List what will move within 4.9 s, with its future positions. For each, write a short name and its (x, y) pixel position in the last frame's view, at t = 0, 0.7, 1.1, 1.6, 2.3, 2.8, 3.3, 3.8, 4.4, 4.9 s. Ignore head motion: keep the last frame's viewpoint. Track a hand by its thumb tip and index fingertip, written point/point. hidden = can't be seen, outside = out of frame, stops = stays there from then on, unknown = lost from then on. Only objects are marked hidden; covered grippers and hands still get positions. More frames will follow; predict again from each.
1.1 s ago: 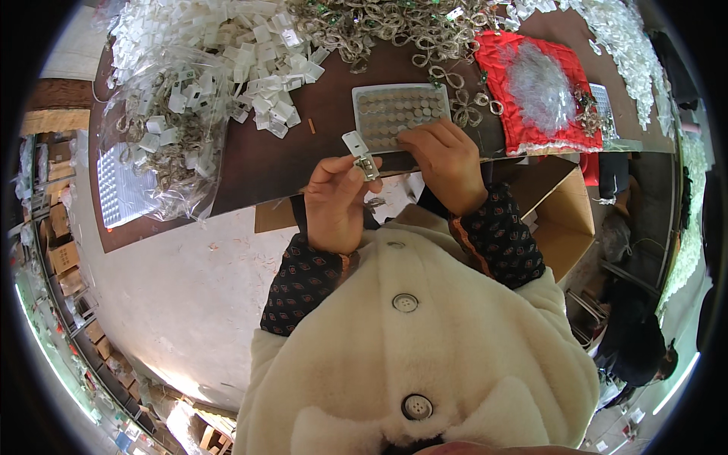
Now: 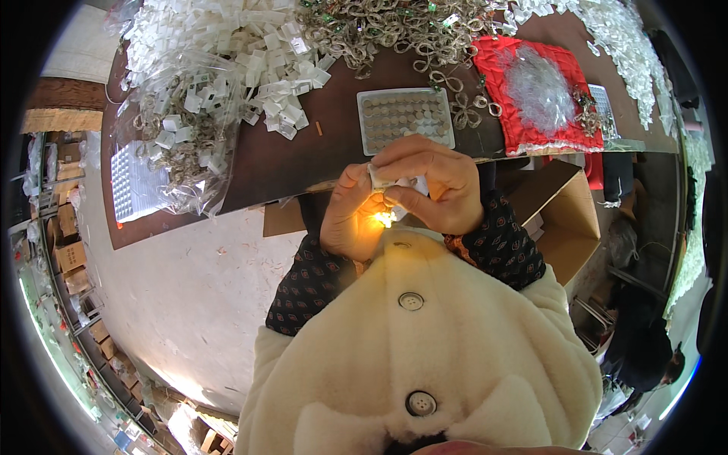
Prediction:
small white battery case with LED string light: (382, 177) (385, 178) (397, 171) (431, 168) (416, 179) (411, 182) (404, 178) (404, 182) (394, 192) (391, 190)
left hand: (357, 178)/(373, 174) (363, 174)/(383, 178) (380, 166)/(393, 152) (417, 171)/(430, 136) (401, 174)/(406, 164) (403, 181)/(403, 170) (392, 177)/(407, 161) (397, 181)/(408, 167) (395, 178)/(406, 174) (392, 178)/(403, 174)
right hand: (389, 191)/(382, 177) (429, 177)/(426, 159) (522, 127)/(526, 122) (525, 134)/(525, 127) (443, 186)/(429, 179) (430, 180)/(431, 177) (532, 168)/(566, 97) unknown

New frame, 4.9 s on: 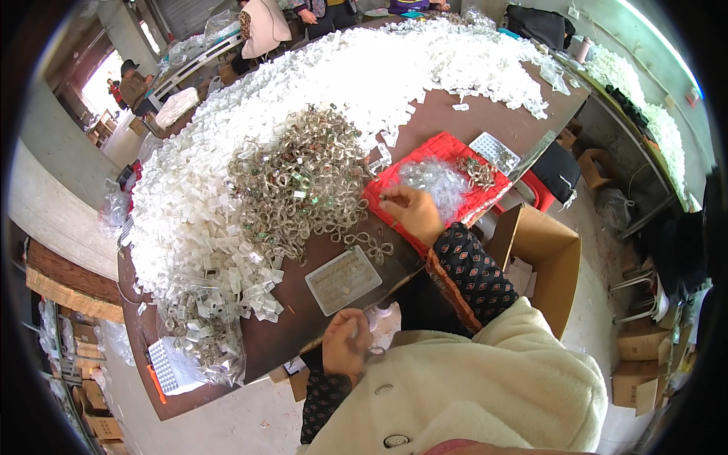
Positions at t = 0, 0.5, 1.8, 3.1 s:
left hand: (351, 322)/(357, 316) (339, 309)/(345, 303) (341, 320)/(344, 315) (269, 314)/(258, 316)
right hand: (380, 204)/(383, 199) (356, 313)/(348, 304) (375, 280)/(356, 257) (363, 320)/(356, 317)

